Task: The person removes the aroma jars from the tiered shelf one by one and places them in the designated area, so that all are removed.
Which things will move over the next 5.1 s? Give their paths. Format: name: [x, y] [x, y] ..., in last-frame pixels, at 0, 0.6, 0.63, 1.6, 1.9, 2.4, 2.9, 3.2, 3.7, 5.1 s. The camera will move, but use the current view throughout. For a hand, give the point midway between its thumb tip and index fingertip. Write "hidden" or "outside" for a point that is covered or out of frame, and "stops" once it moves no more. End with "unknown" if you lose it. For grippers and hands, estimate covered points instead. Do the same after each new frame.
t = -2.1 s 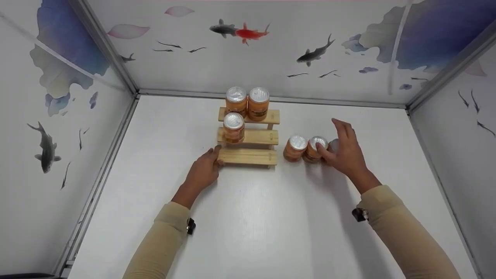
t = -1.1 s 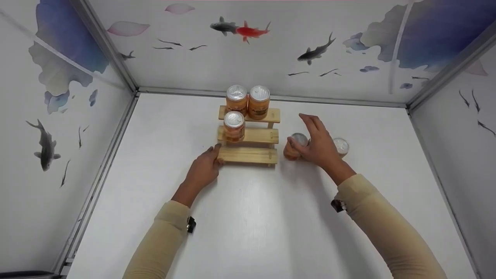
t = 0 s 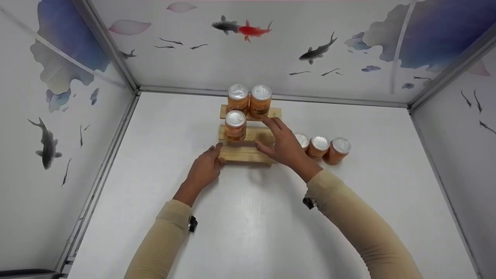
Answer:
orange jar with silver lid: [236, 125] [236, 125] [236, 125] [236, 124] [236, 124] [236, 124] [236, 124] [237, 124] [241, 126] [274, 135]
right hand: [261, 131] [249, 128] [248, 128] [240, 125] [239, 126] [239, 126] [240, 125] [240, 125] [245, 127] [278, 136]

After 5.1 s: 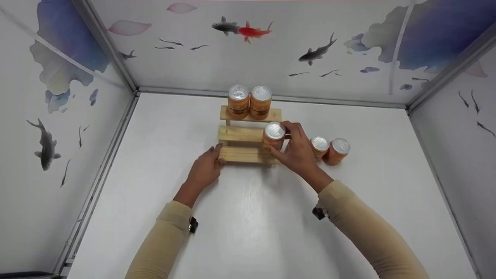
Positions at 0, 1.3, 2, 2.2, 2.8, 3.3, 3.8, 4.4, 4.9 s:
orange jar with silver lid: [274, 136] [289, 149] [294, 159] [296, 161] stops
right hand: [278, 137] [293, 150] [299, 161] [299, 162] [302, 166] [302, 166] [303, 166] [305, 161] [305, 149]

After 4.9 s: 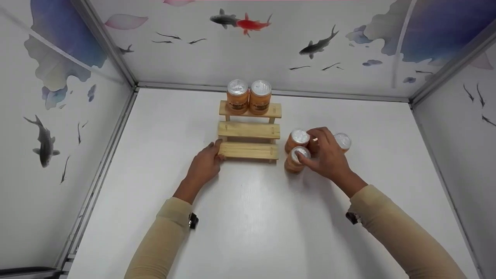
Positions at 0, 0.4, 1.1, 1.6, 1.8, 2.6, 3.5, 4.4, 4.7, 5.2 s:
orange jar with silver lid: [260, 96] [260, 96] [260, 96] [260, 96] [260, 96] [260, 96] [260, 97] [267, 99] [274, 103] [286, 106]
right hand: [305, 144] [294, 132] [282, 115] [273, 106] [270, 102] [260, 96] [264, 94] [270, 98] [277, 101] [287, 106]

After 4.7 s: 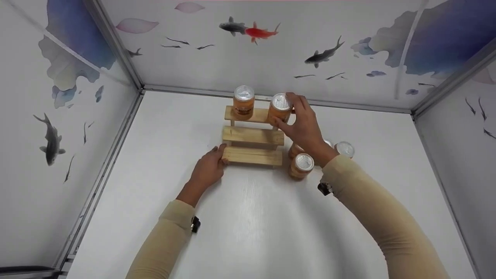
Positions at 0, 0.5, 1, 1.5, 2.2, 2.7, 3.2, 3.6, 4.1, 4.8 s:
orange jar with silver lid: [280, 109] [291, 113] [300, 119] [308, 126] [318, 138] [324, 144] [331, 152] [332, 156] [331, 161] [326, 167]
right hand: [283, 108] [292, 113] [302, 119] [310, 125] [321, 137] [326, 144] [332, 152] [333, 156] [332, 161] [327, 169]

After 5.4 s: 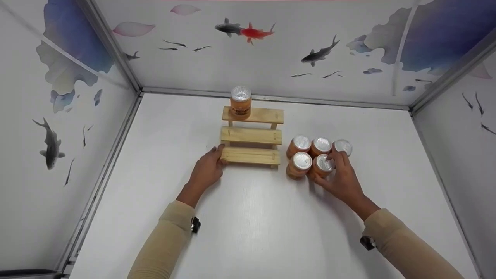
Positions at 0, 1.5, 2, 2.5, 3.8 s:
right hand: [323, 168] [322, 168] [321, 167] [321, 166] [313, 146]

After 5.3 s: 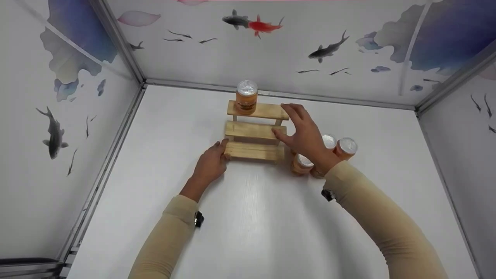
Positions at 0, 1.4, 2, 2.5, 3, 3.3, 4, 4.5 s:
orange jar with silver lid: [246, 96] [246, 96] [246, 96] [247, 96] [247, 95] [247, 95] [254, 97] [263, 101]
right hand: [280, 119] [253, 106] [250, 102] [249, 100] [248, 100] [249, 99] [256, 102] [264, 105]

